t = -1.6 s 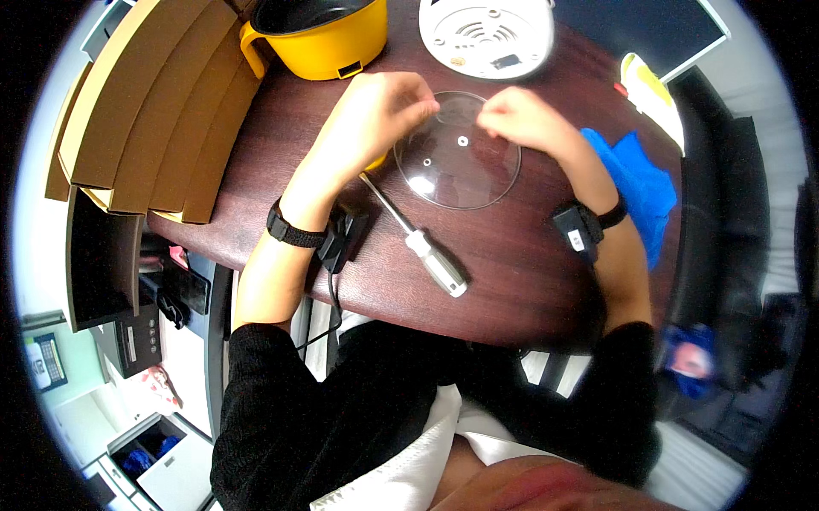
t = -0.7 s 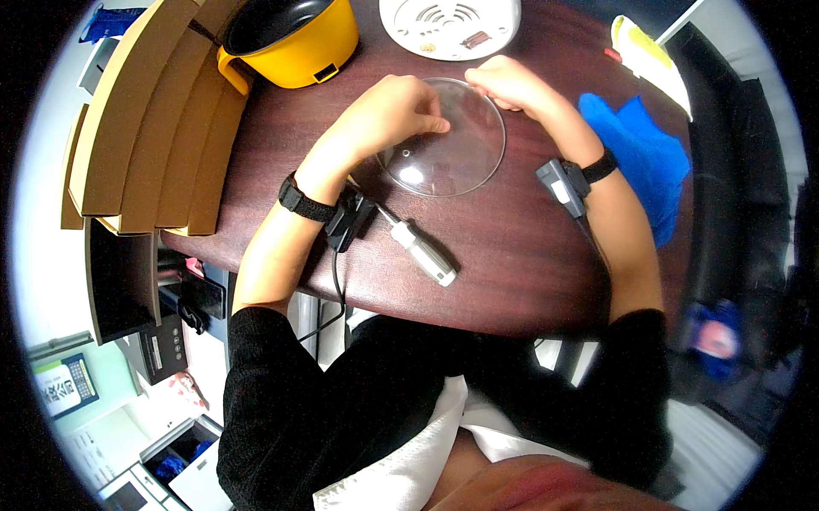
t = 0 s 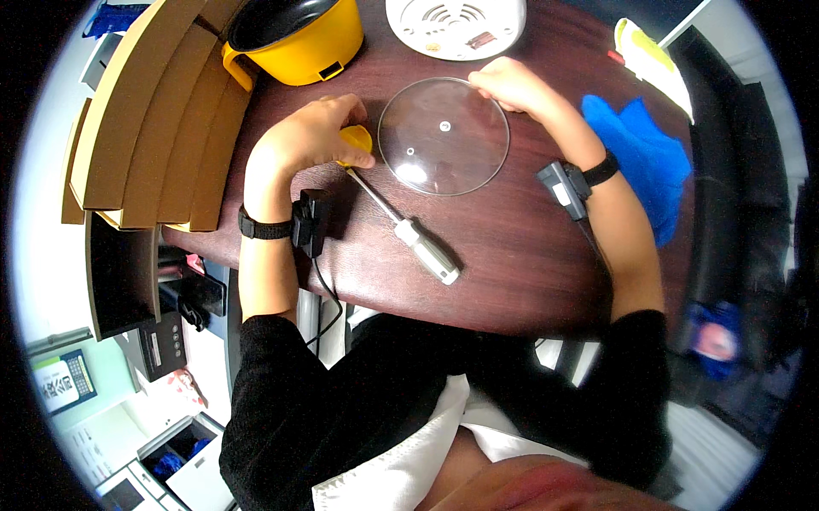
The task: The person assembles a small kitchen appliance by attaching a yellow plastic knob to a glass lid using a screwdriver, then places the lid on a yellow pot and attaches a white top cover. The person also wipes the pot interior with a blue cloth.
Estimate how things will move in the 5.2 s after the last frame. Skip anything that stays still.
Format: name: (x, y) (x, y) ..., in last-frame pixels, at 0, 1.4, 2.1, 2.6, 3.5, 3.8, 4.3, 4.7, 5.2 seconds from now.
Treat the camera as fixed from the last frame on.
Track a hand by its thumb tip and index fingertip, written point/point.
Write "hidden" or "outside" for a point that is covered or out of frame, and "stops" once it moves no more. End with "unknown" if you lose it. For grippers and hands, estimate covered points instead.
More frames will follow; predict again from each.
round glass lid: (444, 135) (445, 135) (445, 134) (443, 137) (444, 135) (443, 132) (439, 128) (441, 104) (443, 101)
yellow plastic knob: (354, 143) (348, 101) (371, 76) (424, 105) (485, 80) (486, 73) (487, 51) (505, 21) (433, 99)
left hand: (364, 152)/(359, 116) (339, 92)/(333, 79) (356, 80)/(359, 71) (408, 96)/(417, 101) (415, 178)/(413, 73) (417, 176)/(418, 70) (428, 137)/(395, 57) (427, 131)/(388, 59) (425, 140)/(368, 66)
right hand: (468, 79)/(487, 97) (471, 80)/(489, 96) (471, 80)/(486, 96) (435, 93)/(428, 84) (489, 68)/(486, 79) (490, 59)/(486, 71) (493, 38)/(480, 54) (521, 14)/(483, 25) (462, 72)/(461, 75)

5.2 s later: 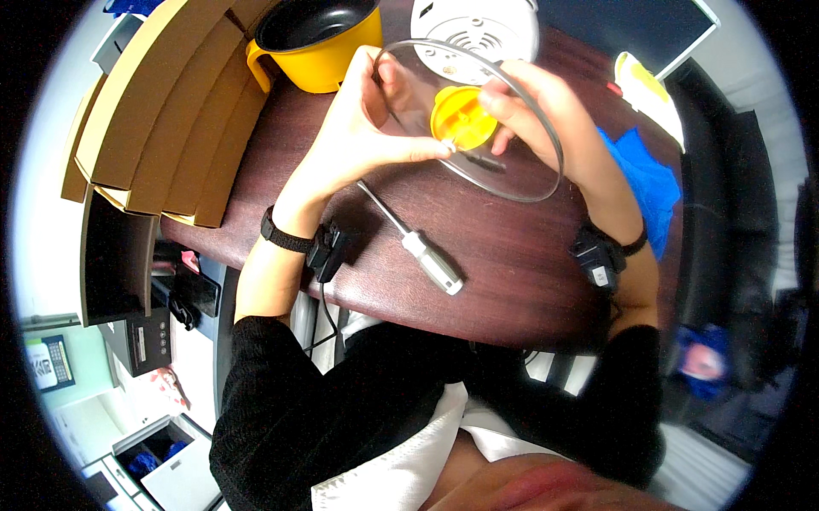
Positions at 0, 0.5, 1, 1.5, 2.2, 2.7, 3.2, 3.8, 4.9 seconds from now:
round glass lid: (467, 120) (468, 119) (472, 123) (474, 124) (474, 126) (475, 129) (477, 133) (475, 123) (446, 96)
yellow plastic knob: (465, 118) (437, 127) (445, 136) (463, 137) (464, 142) (466, 144) (463, 147) (470, 118) (472, 171)
small metal screw: (449, 146) (450, 147) (452, 150) (452, 151) (455, 154) (456, 158) (456, 160) (451, 149) (438, 103)
left hand: (444, 155)/(397, 81) (449, 155)/(398, 79) (446, 158)/(403, 77) (445, 159)/(401, 80) (446, 161)/(404, 81) (446, 161)/(406, 81) (451, 166)/(410, 83) (443, 156)/(399, 87) (427, 106)/(386, 67)
right hand: (482, 96)/(480, 99) (465, 116)/(468, 128) (468, 132)/(442, 119) (479, 127)/(458, 116) (474, 124)/(457, 130) (480, 114)/(473, 137) (480, 128)/(466, 138) (483, 95)/(460, 106) (489, 80)/(458, 76)

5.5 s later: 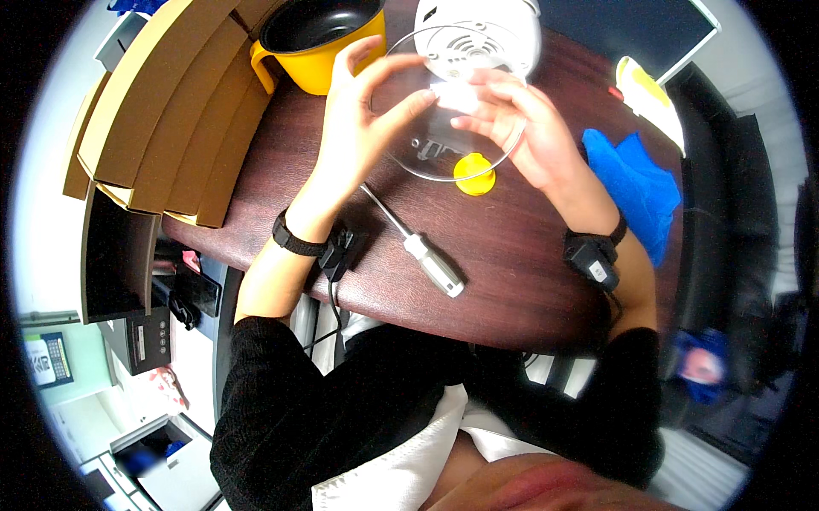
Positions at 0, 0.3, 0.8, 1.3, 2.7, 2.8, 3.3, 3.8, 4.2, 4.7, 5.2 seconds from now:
round glass lid: (449, 102) (451, 101) (484, 61) (436, 130) (430, 128) (431, 127) (449, 103) (449, 100) (422, 111) (418, 114) (423, 104)
yellow plastic knob: (475, 174) (475, 174) (475, 174) (475, 174) (475, 174) (475, 174) (475, 174) (475, 174) (466, 176) (472, 136) (431, 118)
small metal screw: (435, 96) (438, 98) (435, 114) (431, 134) (454, 142) (456, 140) (470, 110) (460, 87) (432, 99) (438, 110) hidden
left hand: (428, 100)/(407, 53) (428, 109)/(426, 93) (362, 57)/(373, 54) (424, 133)/(439, 137) (445, 132)/(463, 140) (445, 132)/(464, 139) (340, 57)/(469, 107) (396, 84)/(455, 87) (382, 105)/(431, 98) (405, 117)/(442, 110) (428, 150)/(451, 118)
right hand: (496, 82)/(469, 75) (498, 78)/(470, 73) (561, 51)/(516, 49) (533, 68)/(493, 92) (520, 72)/(483, 95) (521, 72)/(483, 94) (534, 58)/(495, 72) (533, 54)/(503, 72) (476, 188)/(480, 165) (514, 151)/(511, 123) (482, 139)/(475, 110)

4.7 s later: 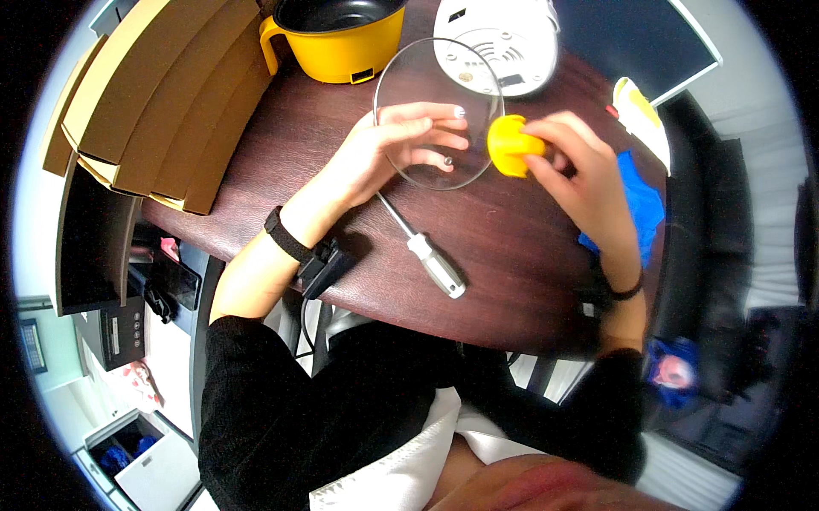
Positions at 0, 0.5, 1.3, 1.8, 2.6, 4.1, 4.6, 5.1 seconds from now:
round glass lid: (439, 114) (450, 106) (486, 117) (490, 118) (484, 121) (455, 114) (459, 112) (442, 86)
yellow plastic knob: (513, 146) (473, 122) (488, 129) (488, 129) (487, 130) (543, 95) (546, 96) (510, 120)
small metal screw: (459, 112) hidden hidden hidden hidden (476, 119) (477, 118) (468, 102)
left hand: (428, 116)/(460, 112) (455, 152)/(473, 123) (455, 177)/(483, 122) (451, 182)/(486, 121) (453, 173)/(485, 125) (427, 124)/(469, 112) (429, 124)/(459, 97) (431, 128)/(446, 88)
right hand: (530, 162)/(530, 135) (498, 146)/(497, 118) (491, 161)/(514, 135) (494, 162)/(520, 134) (496, 158)/(517, 135) (554, 112)/(544, 92) (556, 112)/(545, 92) (515, 140)/(530, 116)

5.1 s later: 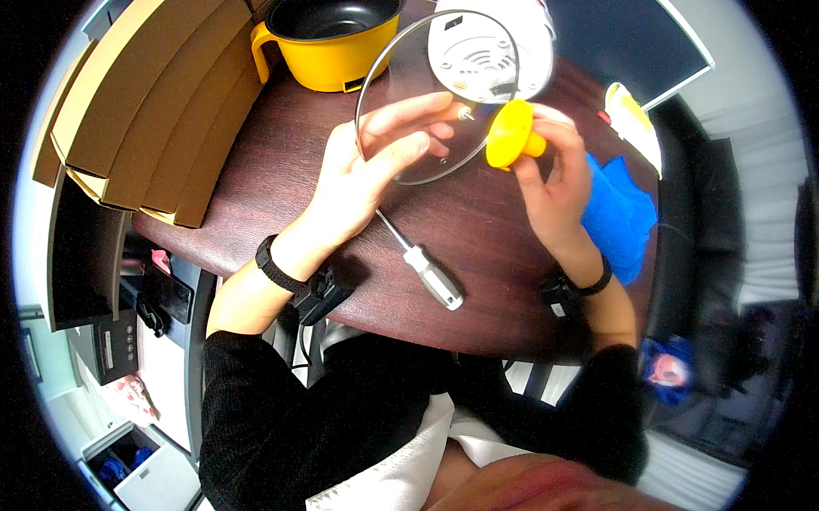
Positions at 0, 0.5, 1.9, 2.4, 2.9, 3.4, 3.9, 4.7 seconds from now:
round glass lid: (439, 97) (466, 115) (493, 140) (498, 144) (502, 154) (505, 156) (494, 146) (465, 111)
yellow plastic knob: (513, 135) (498, 148) (508, 162) (508, 163) (511, 166) (511, 164) (502, 175) (487, 150)
left hand: (429, 140)/(442, 99) (443, 172)/(466, 128) (443, 192)/(483, 158) (449, 192)/(477, 168) (447, 199)/(478, 171) (452, 199)/(485, 170) (452, 199)/(477, 163) (451, 170)/(463, 135)
right hand: (511, 151)/(527, 126) (492, 171)/(515, 150) (494, 184)/(517, 166) (499, 187)/(517, 171) (505, 193)/(516, 176) (503, 188)/(517, 172) (505, 191)/(478, 200) (485, 175)/(510, 159)

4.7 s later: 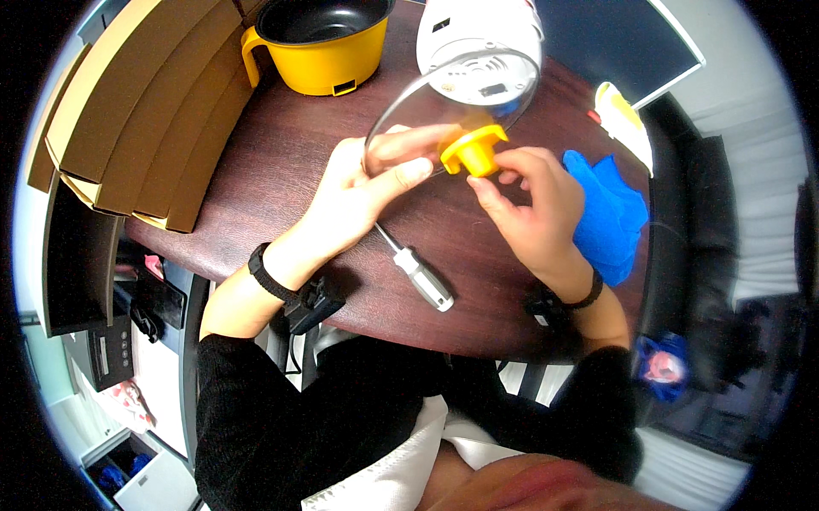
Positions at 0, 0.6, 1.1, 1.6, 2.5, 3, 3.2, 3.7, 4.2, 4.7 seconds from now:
round glass lid: (452, 112) (448, 110) (448, 109) (460, 125) (455, 117) (456, 118) (462, 126) (455, 117) (459, 127) (455, 118)
right hand: (473, 176)/(497, 159) (484, 169)/(500, 155) (478, 175)/(502, 140) (478, 167)/(475, 182) (468, 185)/(503, 149) (481, 170)/(495, 179) (482, 164)/(484, 174) (471, 171)/(495, 161) (464, 182)/(499, 150) (461, 184)/(501, 146)

